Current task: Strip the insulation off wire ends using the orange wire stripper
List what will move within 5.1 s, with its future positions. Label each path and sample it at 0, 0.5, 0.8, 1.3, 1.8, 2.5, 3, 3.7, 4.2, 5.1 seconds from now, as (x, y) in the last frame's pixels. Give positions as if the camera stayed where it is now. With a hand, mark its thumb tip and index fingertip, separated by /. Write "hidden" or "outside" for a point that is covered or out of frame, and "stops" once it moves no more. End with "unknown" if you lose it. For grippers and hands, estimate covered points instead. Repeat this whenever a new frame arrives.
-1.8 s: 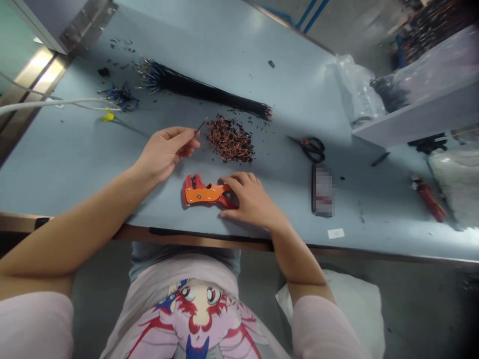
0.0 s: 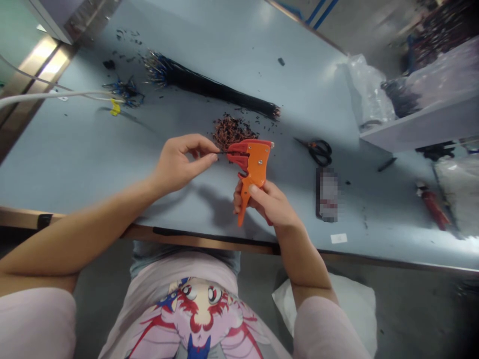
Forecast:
orange and red wire stripper: (254, 176) (254, 176) (252, 172) (258, 170) (210, 203) stops
short black wire: (219, 153) (219, 156) (215, 149) (204, 128) (218, 154) (226, 185) (214, 146) (198, 128) (224, 182) (227, 185)
left hand: (217, 156)/(218, 155) (218, 157)/(218, 161) (213, 150)/(213, 152) (203, 132)/(201, 132) (216, 155)/(216, 155) (222, 183)/(222, 186) (213, 150)/(214, 149) (198, 133)/(199, 134) (228, 185)/(227, 185) (228, 191)/(227, 189)
right hand: (248, 186)/(240, 188) (240, 188)/(244, 198) (249, 182)/(238, 185) (250, 189)/(243, 182) (219, 207)/(222, 187) (243, 190)/(240, 193) (269, 168)/(262, 156) (244, 177)/(244, 174) (234, 189)/(229, 188) (236, 187)/(233, 188)

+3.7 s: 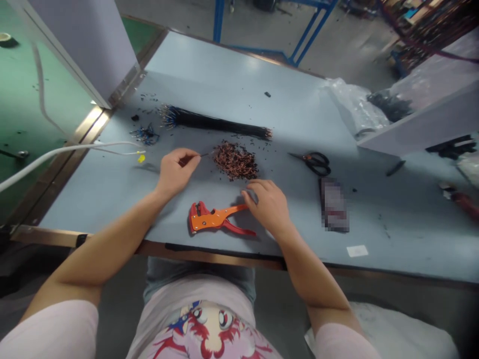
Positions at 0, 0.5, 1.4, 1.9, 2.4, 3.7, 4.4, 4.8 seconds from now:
orange and red wire stripper: (214, 219) (214, 219) (214, 219) (215, 222) (213, 218) (248, 182) (241, 179) (247, 181)
short black wire: (201, 156) (225, 198) (229, 201) (201, 159) (195, 154) (215, 176) (210, 171) (208, 169)
left hand: (200, 160)/(202, 160) (228, 200)/(228, 201) (229, 205)/(228, 205) (200, 161)/(201, 162) (195, 157)/(196, 158) (215, 179)/(216, 179) (211, 174)/(210, 175) (209, 172)/(206, 171)
right hand: (243, 192)/(244, 190) (234, 203)/(230, 203) (236, 201)/(235, 203) (237, 233)/(231, 211) (236, 228)/(232, 209) (239, 208)/(233, 195) (244, 207)/(234, 191) (248, 207)/(237, 194)

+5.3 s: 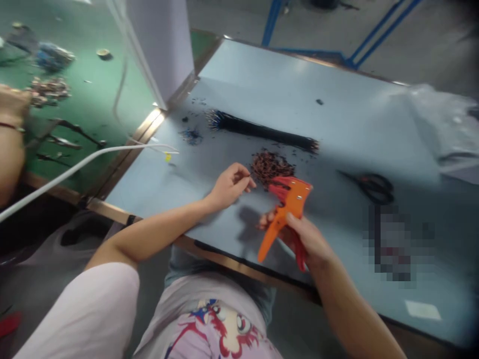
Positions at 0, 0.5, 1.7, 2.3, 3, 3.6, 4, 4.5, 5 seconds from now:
orange and red wire stripper: (292, 206) (295, 202) (290, 210) (290, 211) (293, 211) (303, 199) (252, 218) (264, 221) (264, 221)
short black wire: (249, 177) (256, 181) (260, 186) (260, 187) (258, 190) (239, 161) (255, 181) (262, 206) (247, 171)
left hand: (249, 179)/(247, 177) (256, 186)/(256, 182) (257, 188)/(260, 187) (256, 187)/(259, 188) (256, 189)/(259, 190) (236, 162)/(240, 164) (253, 184)/(253, 184) (261, 207)/(261, 210) (246, 174)/(244, 176)
right hand: (285, 214)/(272, 218) (280, 226)/(273, 202) (281, 221)/(269, 224) (280, 222)/(271, 225) (280, 220)/(279, 233) (288, 215)/(283, 203) (255, 225)/(262, 213) (277, 215)/(270, 212) (303, 204)/(299, 186)

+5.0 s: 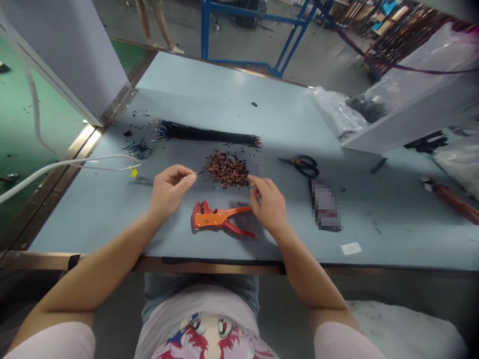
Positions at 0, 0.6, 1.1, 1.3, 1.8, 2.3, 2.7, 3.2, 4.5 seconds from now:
orange and red wire stripper: (216, 218) (216, 218) (239, 184) (230, 194) (231, 197) (229, 198) (229, 198) (229, 195) (248, 180)
short black wire: (197, 175) (203, 176) (212, 185) (216, 192) (213, 197) (213, 200) (213, 201) (213, 198) (211, 184)
left hand: (196, 178)/(195, 180) (203, 179)/(202, 179) (211, 189)/(213, 186) (215, 193)/(218, 194) (219, 198)/(224, 196) (220, 200)/(225, 199) (220, 201)/(225, 201) (220, 200)/(224, 197) (211, 188)/(211, 187)
right hand: (254, 192)/(248, 178) (231, 228)/(227, 209) (250, 196)/(232, 192) (242, 201)/(222, 203) (241, 197)/(225, 211) (241, 198)/(228, 214) (240, 200)/(229, 216) (241, 193)/(232, 212) (270, 176)/(246, 184)

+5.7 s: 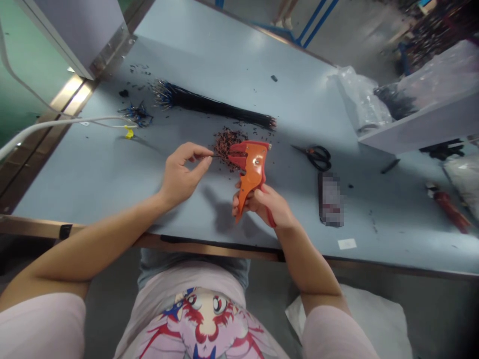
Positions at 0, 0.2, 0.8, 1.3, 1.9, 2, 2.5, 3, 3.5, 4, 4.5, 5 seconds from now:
orange and red wire stripper: (253, 176) (248, 180) (250, 181) (251, 181) (255, 183) (258, 185) (279, 180) (266, 189) (261, 194) (261, 196) (259, 193) (262, 197)
short black wire: (213, 156) (215, 156) (219, 161) (219, 161) (219, 164) (219, 166) (213, 171) (217, 172) (219, 175) stops
left hand: (209, 158)/(212, 157) (211, 158)/(214, 156) (216, 162)/(219, 161) (217, 163)/(219, 160) (218, 165)/(217, 167) (218, 167)/(216, 170) (211, 172)/(209, 177) (215, 174)/(216, 177) (218, 176)/(219, 180) (218, 176)/(219, 180) (219, 176)/(221, 177) (219, 177)/(217, 182)
right hand: (255, 190)/(238, 187) (251, 197)/(234, 190) (250, 197)/(237, 197) (249, 196)/(239, 198) (253, 199)/(244, 204) (257, 201)/(246, 206) (275, 203)/(257, 197) (267, 223)/(248, 211) (258, 226)/(240, 211) (257, 221)/(243, 217) (254, 216)/(247, 224) (256, 219)/(250, 224)

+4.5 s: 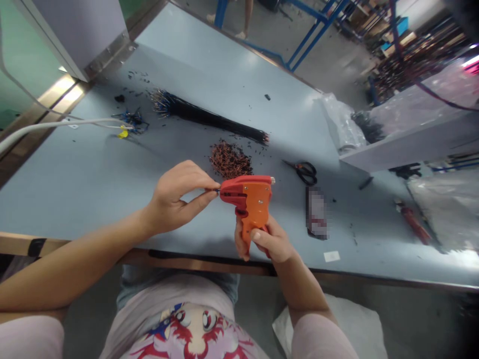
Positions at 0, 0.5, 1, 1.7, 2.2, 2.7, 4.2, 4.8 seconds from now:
orange and red wire stripper: (255, 209) (258, 213) (256, 211) (254, 205) (250, 209) (250, 208) (258, 197) (254, 198)
short black wire: (217, 189) (218, 193) (218, 193) (217, 188) (216, 184) (215, 186) (216, 176) (214, 176)
left hand: (218, 192)/(220, 193) (218, 193)/(216, 198) (214, 190)/(212, 201) (216, 190)/(215, 194) (215, 187)/(216, 186) (215, 186)/(219, 187) (213, 180)/(217, 178) (210, 177)/(214, 180)
right hand: (250, 234)/(243, 240) (252, 236)/(245, 240) (253, 235)/(240, 234) (249, 224)/(244, 232) (258, 233)/(231, 227) (255, 227)/(232, 224) (262, 214)/(235, 213) (257, 215)/(235, 214)

